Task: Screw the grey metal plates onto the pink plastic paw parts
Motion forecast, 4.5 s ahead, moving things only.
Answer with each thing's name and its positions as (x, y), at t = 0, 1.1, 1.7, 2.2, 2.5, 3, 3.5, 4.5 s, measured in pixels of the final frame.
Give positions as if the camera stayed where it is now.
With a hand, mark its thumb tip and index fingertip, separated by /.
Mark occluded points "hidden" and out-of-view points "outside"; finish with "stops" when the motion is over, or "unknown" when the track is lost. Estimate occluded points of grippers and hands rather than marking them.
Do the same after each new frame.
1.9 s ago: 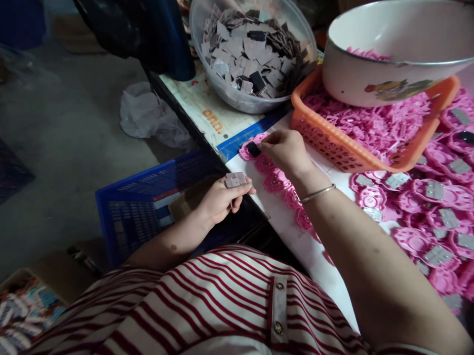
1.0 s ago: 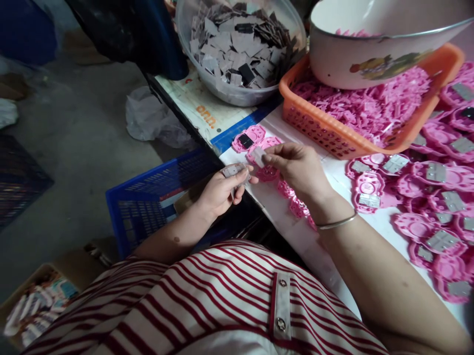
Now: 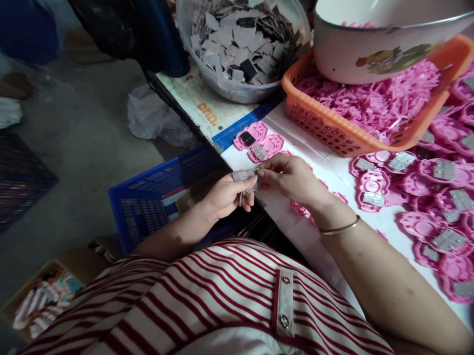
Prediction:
grey metal plate: hidden hidden hidden (266, 182) (282, 188) (274, 200) (291, 182) (285, 185)
stack of grey metal plates: (244, 177) (241, 171) (241, 178) (248, 183) (247, 185) (252, 189) (253, 189) (264, 204)
left hand: (263, 177)/(257, 182) (262, 168)/(255, 165) (262, 179)/(258, 181) (268, 184)/(268, 180) (265, 186)/(268, 183) (271, 193)/(271, 188) (274, 194)/(271, 189) (282, 207)/(282, 202)
right hand: (254, 168)/(257, 175) (265, 160)/(267, 169) (269, 161)/(270, 162) (270, 181)/(266, 186) (286, 189)/(284, 186) (280, 214)/(271, 203) (299, 180)/(298, 180) (299, 204)/(295, 204)

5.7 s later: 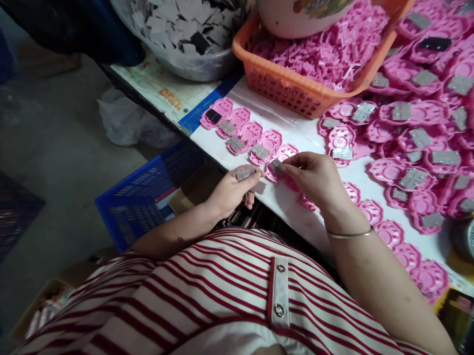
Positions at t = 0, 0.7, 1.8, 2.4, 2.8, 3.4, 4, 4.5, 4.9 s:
grey metal plate: hidden (274, 186) (312, 174) (295, 183) stops
grey metal plate: hidden hidden hidden hidden (294, 212) (295, 212) (332, 191) (321, 198) (313, 202)
stack of grey metal plates: (245, 174) (254, 178) (265, 188) (271, 200) (284, 197) (286, 195) (287, 190) (299, 207) (301, 212)
left hand: (267, 172)/(261, 175) (274, 178)/(271, 181) (287, 189)/(285, 183) (290, 211)/(283, 206) (285, 196)/(279, 206) (286, 197)/(285, 202) (288, 195)/(287, 204) (301, 212)/(294, 225) (298, 214)/(296, 224)
right hand: (280, 164)/(282, 167) (284, 178)/(281, 185) (311, 180)/(312, 188) (282, 200)/(283, 198) (300, 208)/(294, 208) (299, 221)/(292, 209) (329, 197)/(332, 194) (321, 201)/(313, 201) (320, 226)/(316, 218)

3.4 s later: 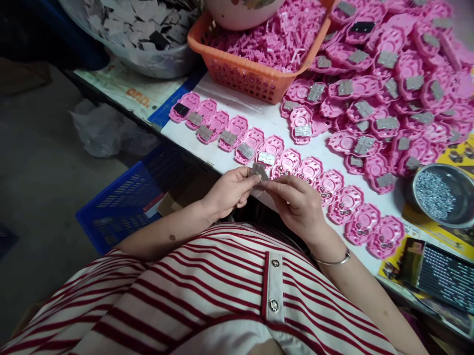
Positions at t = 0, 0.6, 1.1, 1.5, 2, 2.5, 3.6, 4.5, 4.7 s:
grey metal plate: (265, 183) (296, 160) (288, 169) (281, 176) stops
grey metal plate: hidden hidden hidden (280, 194) (284, 189) (288, 196) (301, 188) stops
grey metal plate: hidden hidden hidden hidden hidden hidden (303, 206) (319, 190) (321, 197)
stack of grey metal plates: (258, 172) (258, 165) (270, 180) (272, 185) (275, 180) (281, 191) (293, 206) hidden hidden
left hand: (259, 174)/(257, 178) (259, 170)/(259, 179) (272, 184)/(267, 197) (271, 187)/(269, 196) (278, 183)/(274, 192) (283, 191)/(279, 201) (294, 207)/(293, 213) (294, 212)/(288, 208) (297, 211)/(288, 211)
right hand: (269, 191)/(261, 181) (294, 167)/(298, 164) (284, 167)/(281, 172) (286, 190)/(285, 187) (286, 208)/(274, 194) (287, 198)/(293, 199) (315, 207)/(304, 204) (321, 188)/(315, 188) (321, 192)/(316, 190)

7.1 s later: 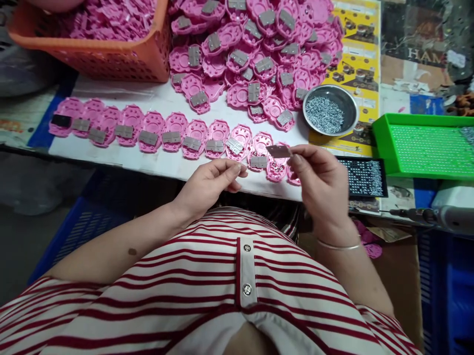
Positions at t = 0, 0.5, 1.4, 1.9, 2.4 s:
grey metal plate: (258, 161) (260, 174) (256, 178) (258, 176) hidden
grey metal plate: (279, 151) (276, 169) (288, 168) (279, 170) (256, 177)
left hand: (246, 163)/(245, 170) (253, 177)/(254, 175) (252, 175)/(255, 178) (249, 173)/(254, 176) (246, 170)/(255, 166)
right hand: (286, 156)/(285, 153) (287, 166)/(287, 153) (286, 168)/(289, 169) (285, 173)/(285, 166) (259, 175)/(253, 163)

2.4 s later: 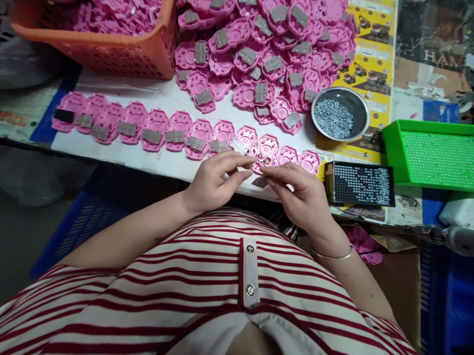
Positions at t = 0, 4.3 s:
left hand: (250, 175)/(260, 171) (166, 198)/(165, 199)
right hand: (264, 180)/(258, 168) (142, 157)/(144, 166)

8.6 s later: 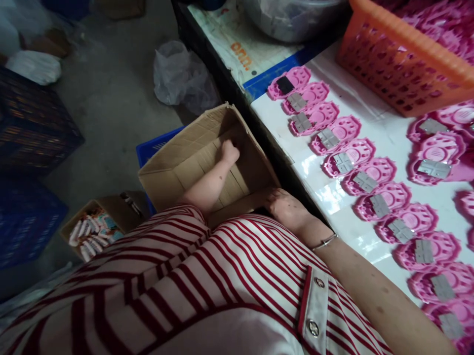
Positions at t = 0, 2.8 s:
right hand: (264, 215)/(266, 209) outside

